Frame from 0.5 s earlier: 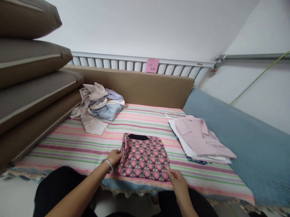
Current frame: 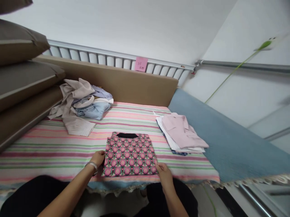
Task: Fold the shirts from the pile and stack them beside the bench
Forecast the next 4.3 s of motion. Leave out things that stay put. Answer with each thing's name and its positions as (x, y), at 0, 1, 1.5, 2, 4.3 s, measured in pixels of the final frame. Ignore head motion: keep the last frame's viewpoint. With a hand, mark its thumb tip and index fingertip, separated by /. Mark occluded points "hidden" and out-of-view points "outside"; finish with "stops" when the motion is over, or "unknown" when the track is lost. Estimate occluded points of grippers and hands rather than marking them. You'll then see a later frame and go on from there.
pink floral patterned shirt: (130, 156) (131, 154) (131, 154) (128, 154) (184, 130)
left hand: (106, 154)/(108, 158) (130, 165)/(131, 152) (118, 156)/(119, 145) (106, 148)/(106, 143) (108, 152)/(109, 146)
right hand: (156, 163)/(156, 166) (134, 156)/(135, 148) (147, 153)/(149, 146) (146, 150)/(145, 152) (202, 139)/(203, 139)

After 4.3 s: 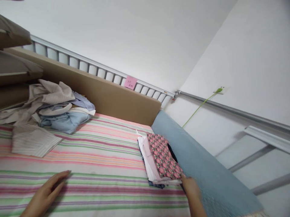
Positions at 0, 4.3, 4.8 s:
white striped button-up shirt: (34, 108) (44, 102) (53, 123)
left hand: (65, 183)/(70, 173) (56, 102)/(56, 103) (73, 146)/(75, 150)

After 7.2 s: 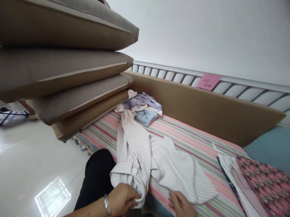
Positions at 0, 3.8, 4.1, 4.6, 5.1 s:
white striped button-up shirt: (152, 162) (187, 126) (172, 147) (172, 152) (171, 155)
left hand: (139, 204)/(136, 205) (137, 104)/(138, 103) (127, 139)/(127, 139) (121, 141)/(122, 138) (126, 162)/(124, 157)

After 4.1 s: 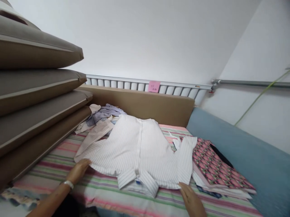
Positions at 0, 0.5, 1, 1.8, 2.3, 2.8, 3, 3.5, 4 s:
white striped button-up shirt: (138, 151) (138, 157) (138, 160) (137, 167) (138, 166) (138, 166) (139, 165) (140, 165) (148, 164)
left hand: (90, 164)/(92, 163) (81, 170)/(83, 166) (89, 195)/(88, 189) (120, 209)/(118, 213) (110, 190)/(111, 184) (131, 194)/(133, 180) (130, 193)/(133, 181) (129, 192)/(134, 181) (151, 163)/(150, 158)
right hand: (181, 189)/(177, 184) (186, 206)/(181, 198) outside/(190, 213) outside (188, 207)/(189, 207) (182, 183)/(182, 187) (180, 178)/(182, 184) (184, 170)/(183, 172) (187, 168)/(185, 164)

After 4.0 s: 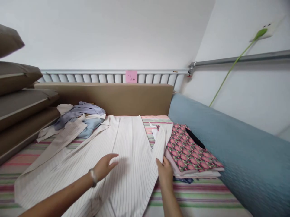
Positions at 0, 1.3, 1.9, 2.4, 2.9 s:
white striped button-up shirt: (116, 163) (106, 169) (104, 162) (101, 160) (100, 164)
left hand: (117, 162)/(119, 156) (92, 147)/(93, 145) (89, 141)/(91, 139) (74, 154)/(75, 152) (72, 158)/(72, 159)
right hand: (158, 159)/(158, 154) (135, 164)/(134, 160) (110, 186)/(111, 175) (101, 198)/(107, 180) (117, 190)/(116, 181)

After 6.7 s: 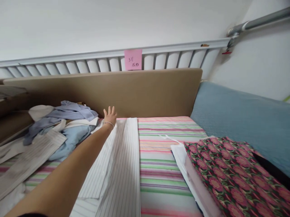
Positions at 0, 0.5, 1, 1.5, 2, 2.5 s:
white striped button-up shirt: (111, 172) (111, 172) outside outside outside (81, 216)
left hand: (114, 117)/(117, 113) (59, 175)/(69, 161) outside outside outside/(62, 214) (53, 202)/(60, 194)

